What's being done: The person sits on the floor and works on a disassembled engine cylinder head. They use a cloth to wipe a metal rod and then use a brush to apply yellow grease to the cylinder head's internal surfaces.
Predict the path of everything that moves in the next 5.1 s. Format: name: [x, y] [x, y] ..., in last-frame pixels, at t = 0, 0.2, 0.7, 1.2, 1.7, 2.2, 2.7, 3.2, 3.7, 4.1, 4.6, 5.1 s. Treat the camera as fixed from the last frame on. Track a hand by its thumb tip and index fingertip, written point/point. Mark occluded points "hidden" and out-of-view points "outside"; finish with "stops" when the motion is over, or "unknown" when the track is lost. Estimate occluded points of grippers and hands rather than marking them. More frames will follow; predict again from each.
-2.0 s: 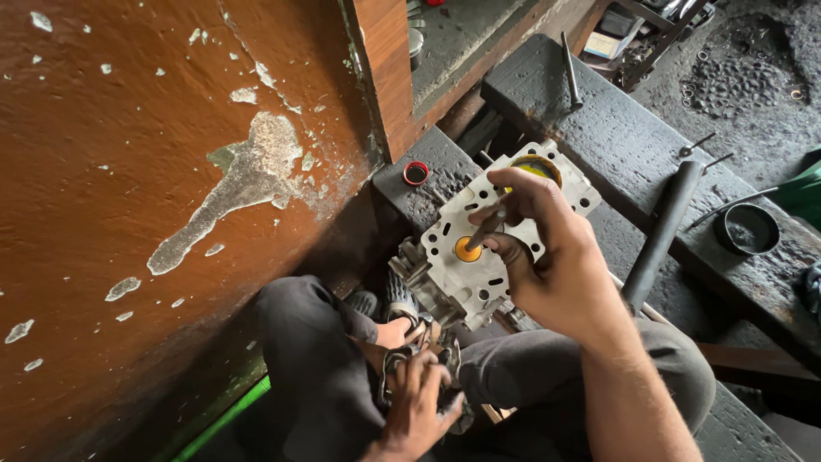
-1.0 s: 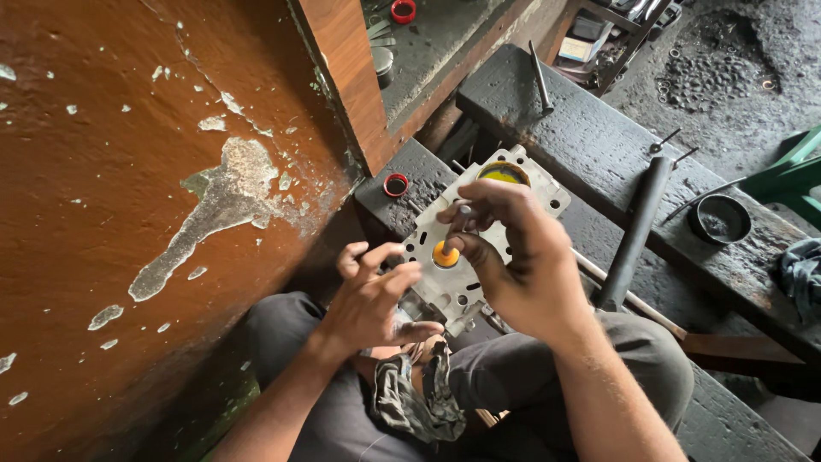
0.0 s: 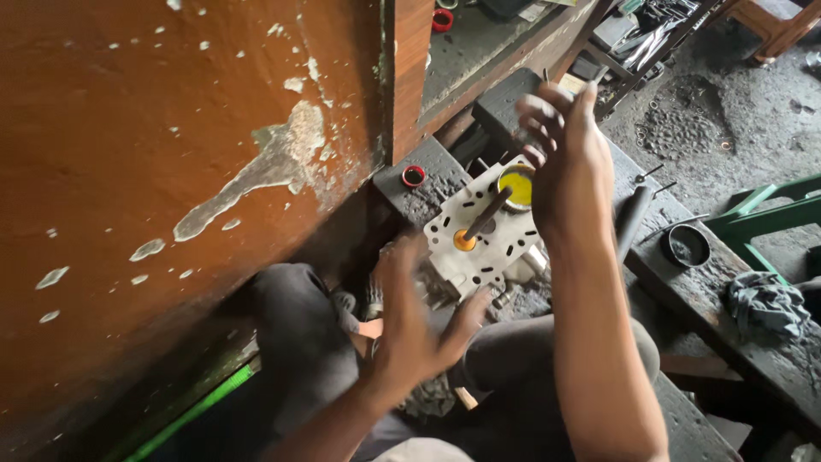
valve lapping stick with orange suction cup: [485, 216] [481, 230] [476, 227] [495, 233] [499, 239] [482, 229] [480, 224] [482, 220] [490, 223] [484, 221] [486, 224] [476, 219]
left hand: [475, 298]/[426, 247] [533, 96]/[524, 37] [544, 226]/[518, 125] [584, 334]/[526, 214] [567, 378]/[531, 277] [370, 230]/[359, 205] [370, 221]/[366, 202] [376, 222]/[373, 208] [394, 218]/[387, 206] [379, 221]/[373, 208] [365, 215]/[361, 204] [509, 137]/[523, 96]
right hand: [582, 106]/[529, 101] [527, 168]/[493, 153] [544, 177]/[517, 158] [559, 142]/[575, 123] [607, 140]/[582, 122] [529, 136]/[527, 192] [540, 149]/[527, 202] [526, 151]/[511, 202] [522, 158]/[509, 206] [524, 156]/[513, 203] [544, 171]/[524, 211] [546, 129]/[496, 126]

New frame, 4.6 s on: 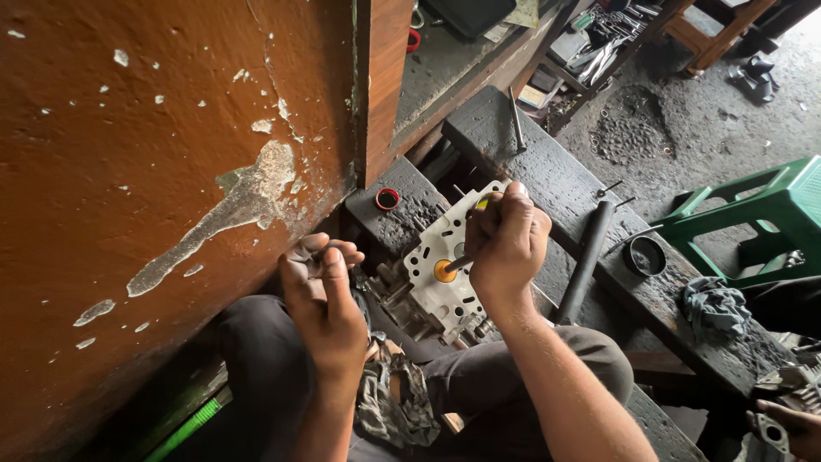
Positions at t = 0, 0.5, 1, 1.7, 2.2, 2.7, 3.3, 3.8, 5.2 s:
left hand: [341, 253]/[336, 240] [491, 183]/[498, 130] [505, 173]/[489, 103] [467, 377]/[442, 319] [481, 378]/[450, 321] [488, 384]/[472, 335] [422, 321]/[417, 264] [418, 321]/[420, 262] [414, 305]/[426, 266]
right hand: [521, 200]/[502, 239] [522, 160]/[471, 155] [505, 214]/[479, 193] [596, 169]/[571, 173] [630, 173]/[602, 185] [608, 171]/[583, 179] [480, 264]/[488, 209] [490, 249]/[502, 210] [474, 256]/[491, 229]

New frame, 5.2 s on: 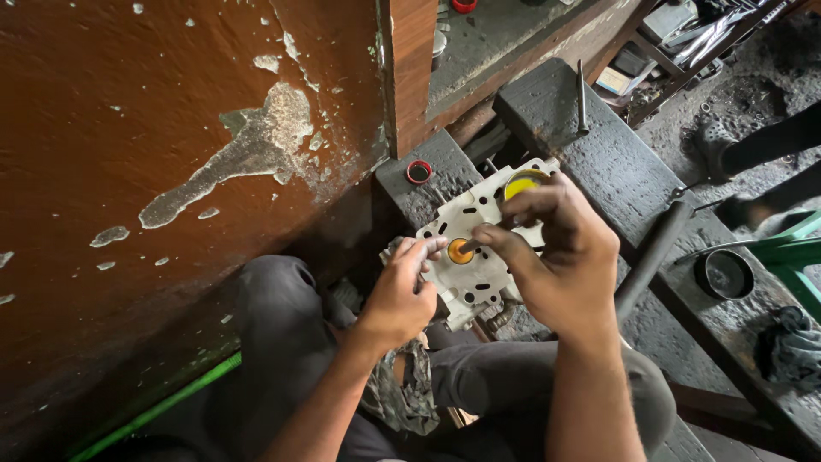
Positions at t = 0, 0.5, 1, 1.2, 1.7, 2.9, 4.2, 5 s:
valve lapping stick with orange suction cup: [484, 239] [492, 229] [481, 239] [480, 231] [479, 230] [474, 225] [488, 240] [469, 229]
dirty grey cloth rag: [400, 388] [400, 388] [400, 388] [400, 388] [392, 368] [393, 355] [394, 378] [394, 369]
left hand: [427, 282]/[445, 243] [423, 285]/[443, 240] [407, 287]/[433, 241] [402, 299]/[419, 262] [411, 385]/[408, 364] [416, 350]/[406, 333] [408, 352]/[406, 348] [415, 352]/[411, 349]
right hand: [486, 230]/[509, 202] [520, 217]/[519, 186] [486, 224]/[508, 208] [489, 230]/[522, 187] [500, 217]/[498, 208] [524, 229]/[511, 227] [531, 231]/[509, 230] [529, 225]/[531, 204]

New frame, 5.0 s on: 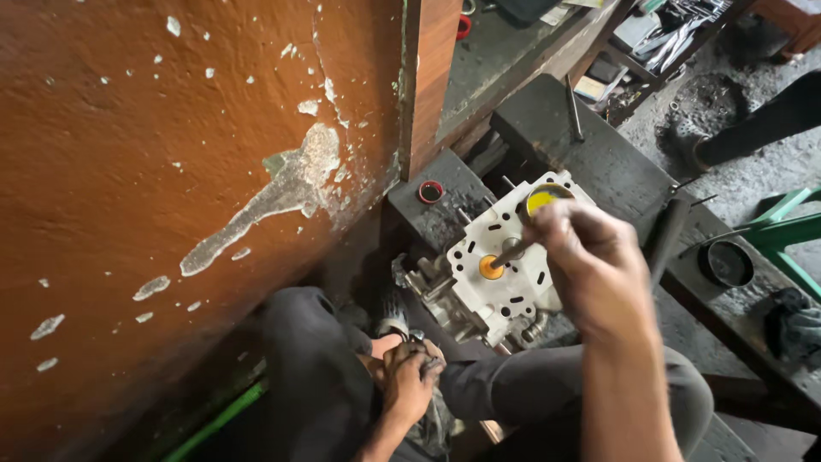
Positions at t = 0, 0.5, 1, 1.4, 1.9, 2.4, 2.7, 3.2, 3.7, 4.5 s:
valve lapping stick with orange suction cup: [514, 252] [526, 254] [519, 263] [513, 275] [510, 269] [500, 273] [531, 274] [519, 262] [498, 264] [530, 274]
dirty grey cloth rag: [423, 391] [426, 395] [418, 396] [408, 436] stops
left hand: [438, 372]/[433, 369] [438, 376]/[440, 369] [432, 365]/[406, 336] [612, 179]/[601, 66] [630, 287]/[567, 166] [575, 209]/[542, 127] [568, 262]/[539, 198] [651, 329]/[582, 206] [547, 223]/[512, 143] [595, 418]/[547, 318]
right hand: [577, 245]/[579, 226] [551, 245]/[563, 233] [536, 245]/[553, 234] [591, 193]/[551, 165] [599, 198]/[571, 190] [566, 217]/[545, 185] [609, 139]/[609, 104] [594, 175]/[593, 145] [528, 235]/[533, 223] [616, 167]/[586, 144]

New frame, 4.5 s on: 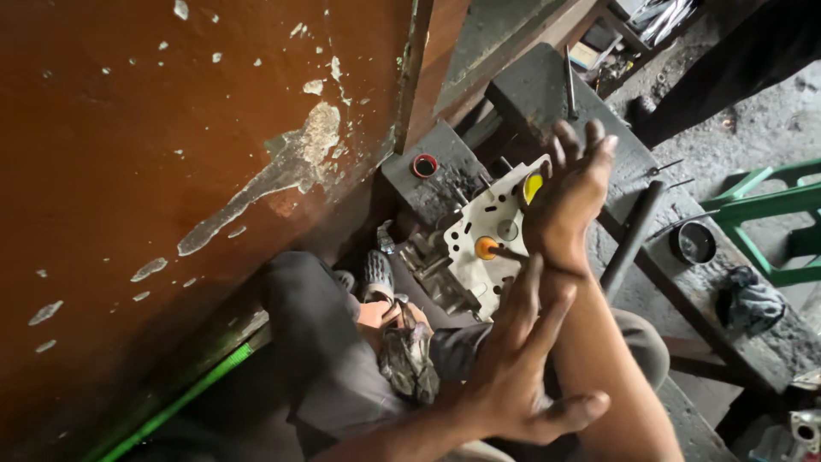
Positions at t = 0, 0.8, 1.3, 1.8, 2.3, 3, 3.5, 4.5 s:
valve lapping stick with orange suction cup: [523, 258] [522, 250] [512, 253] [502, 257] [502, 248] [505, 244] [505, 250] [497, 233]
left hand: [575, 397]/[539, 304] [401, 246]/[379, 222] [575, 143]/[553, 71] [570, 256]/[549, 171] [331, 272]/[321, 256] [307, 258]/[305, 258] stops
right hand: [619, 154]/[589, 126] [605, 212]/[587, 248] [590, 189]/[562, 158] [579, 208]/[552, 174] [576, 201]/[569, 248] [541, 238]/[533, 225] [532, 246]/[533, 240] [541, 209]/[528, 197]

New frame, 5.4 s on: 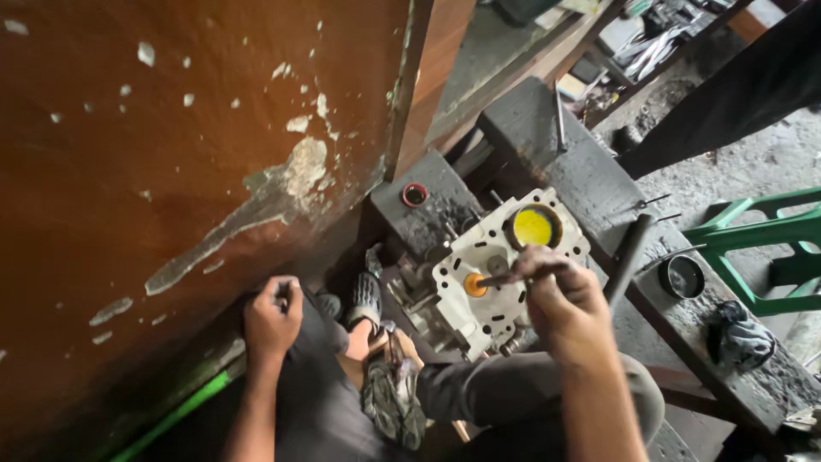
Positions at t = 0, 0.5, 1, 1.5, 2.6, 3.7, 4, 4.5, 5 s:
valve lapping stick with orange suction cup: [503, 278] [516, 281] [516, 295] [540, 296] [515, 283] [511, 287] [522, 294] [542, 307] [543, 307]
left hand: [297, 284]/[294, 283] [295, 285]/[292, 285] [300, 290]/[296, 290] [300, 291]/[297, 291] [302, 294]/[298, 295] [303, 289]/[300, 290] [381, 350]/[371, 333] [511, 411]/[491, 351] [534, 414]/[514, 353]
right hand: [536, 282]/[528, 270] [556, 303]/[546, 287] [529, 301]/[537, 282] [621, 307]/[605, 309] [537, 277]/[526, 282] [579, 219]/[567, 264] [568, 220]/[561, 276] [584, 231]/[567, 290] [585, 239]/[565, 296]

